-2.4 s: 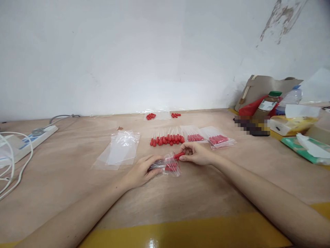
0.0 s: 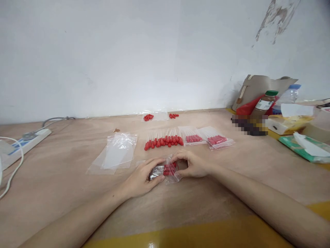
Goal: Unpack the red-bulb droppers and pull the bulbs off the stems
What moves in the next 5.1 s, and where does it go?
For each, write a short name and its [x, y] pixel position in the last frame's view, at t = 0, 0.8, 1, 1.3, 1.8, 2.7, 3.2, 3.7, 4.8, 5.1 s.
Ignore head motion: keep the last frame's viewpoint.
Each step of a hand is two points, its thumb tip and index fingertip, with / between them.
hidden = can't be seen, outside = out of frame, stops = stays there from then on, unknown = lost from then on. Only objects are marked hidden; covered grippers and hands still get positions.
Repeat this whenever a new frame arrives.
clear zip bag: [163, 170] [164, 170] [164, 170] [164, 170] [159, 176] [117, 149] [110, 146] stops
clear zip bag: [214, 136] [214, 136] [214, 136] [214, 136] [214, 136] [214, 136] [214, 136] [214, 136] [214, 135] [206, 123]
bunch of red-bulb droppers: [166, 169] [173, 164] [175, 161] [174, 161] [189, 128] [152, 141] [152, 141] hidden hidden hidden
left hand: [163, 176]/[167, 161] [163, 176]/[167, 161] [164, 176]/[167, 160] [164, 175]/[167, 159] [154, 165]/[154, 162] [134, 148]/[132, 139] [140, 151]/[143, 139] [152, 138]/[148, 135] [143, 136]/[142, 138] [141, 138]/[140, 140]
right hand: [176, 178]/[169, 168] [179, 167]/[177, 165] [182, 163]/[183, 160] [182, 158]/[179, 155] [199, 124]/[200, 123] [148, 148]/[149, 145] [155, 144]/[157, 133] [192, 132]/[197, 132] [215, 130]/[218, 132] [209, 115]/[216, 117]

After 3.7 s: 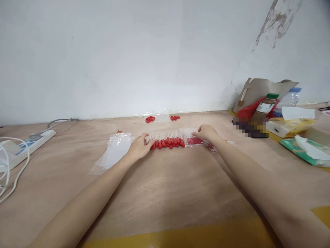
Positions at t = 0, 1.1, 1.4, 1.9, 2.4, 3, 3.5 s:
clear zip bag: [216, 143] [215, 137] [206, 126] [165, 178] [165, 176] [162, 183] [161, 182]
left hand: [154, 139]/[150, 136] [145, 137]/[144, 140] [143, 139]/[142, 141] [140, 139]/[139, 140] [164, 178]/[169, 163] [171, 166]/[175, 166] [171, 167]/[173, 167]
right hand: [193, 134]/[198, 134] [216, 132]/[220, 134] [210, 117]/[217, 119] [173, 160]/[174, 157] [172, 172]/[181, 176] [170, 179]/[181, 178] [173, 171]/[182, 177]

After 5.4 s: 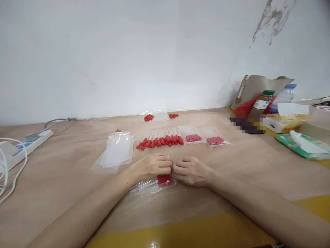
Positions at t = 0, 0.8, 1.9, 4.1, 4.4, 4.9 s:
clear zip bag: [157, 181] [161, 172] [161, 167] stops
bunch of red-bulb droppers: hidden [163, 170] [172, 166] hidden hidden hidden
bunch of red-bulb droppers: hidden hidden [161, 164] [162, 164] [164, 164] [171, 163]
right hand: [175, 175]/[177, 175] [172, 174]/[166, 166] [178, 171]/[177, 167] unknown

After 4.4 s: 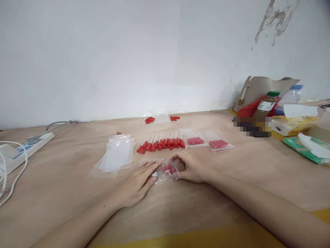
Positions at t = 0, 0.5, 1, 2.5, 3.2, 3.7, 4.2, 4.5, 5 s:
clear zip bag: [163, 171] [164, 171] [163, 173] hidden [119, 149] [114, 157] stops
clear zip bag: [194, 138] [194, 138] [194, 138] [192, 138] [196, 135] [165, 170] [166, 172] [163, 179] [165, 180]
bunch of red-bulb droppers: [165, 169] [172, 167] [201, 141] hidden hidden hidden hidden hidden hidden
left hand: [156, 178]/[162, 163] [155, 181]/[161, 163] [154, 188]/[159, 188] unknown
right hand: [173, 177]/[171, 163] [180, 172]/[179, 166] [210, 133]/[209, 133] [196, 142]/[194, 140] [199, 137]/[199, 139] [176, 155]/[181, 160] [173, 167]/[177, 170] [170, 170]/[178, 172] [171, 169]/[179, 171]

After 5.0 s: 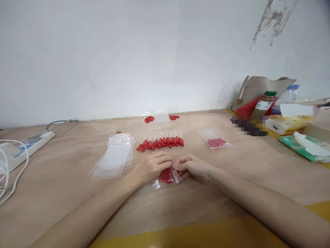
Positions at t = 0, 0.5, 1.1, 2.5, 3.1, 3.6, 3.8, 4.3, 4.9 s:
clear zip bag: [164, 177] [161, 179] [164, 176] [166, 169] [166, 168] [165, 168] [164, 168] [165, 168] [167, 169]
bunch of red-bulb droppers: hidden hidden hidden [172, 163] [201, 136] [187, 138] stops
left hand: [169, 164]/[172, 165] [168, 165]/[171, 167] [166, 171]/[170, 160] [161, 175]/[165, 164] [159, 174]/[162, 163] [158, 175]/[161, 164] [158, 175]/[162, 164] [157, 172]/[159, 162] [163, 175]/[166, 162]
right hand: [170, 167]/[177, 169] [168, 162]/[173, 167] [177, 166]/[178, 162] [179, 166]/[174, 160] [209, 133]/[205, 130] [190, 143]/[184, 141] [187, 145]/[182, 141] [184, 156]/[184, 156] [174, 175]/[170, 169]

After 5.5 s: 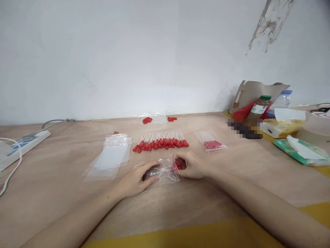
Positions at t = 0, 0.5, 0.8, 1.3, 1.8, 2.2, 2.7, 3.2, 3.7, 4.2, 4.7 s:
clear zip bag: [164, 172] [161, 176] [155, 179] [135, 167] [117, 155] [111, 157] stops
clear zip bag: [210, 141] [210, 141] [210, 141] [208, 141] [213, 140] [173, 186] [162, 174] [160, 181] [162, 180] [164, 178] [160, 173]
bunch of red-bulb droppers: [173, 167] [197, 126] [183, 134] [185, 140] stops
left hand: [158, 176]/[162, 163] [154, 180]/[163, 173] [147, 169]/[146, 166] unknown
right hand: [176, 174]/[174, 168] [203, 125]/[201, 122] [184, 135]/[179, 132] [200, 132]/[205, 131] [211, 140]/[213, 136] [177, 185]/[165, 169] [171, 170]/[174, 157] [169, 174]/[173, 158] [169, 168]/[174, 169] [176, 167]/[171, 169] [175, 172]/[171, 169]

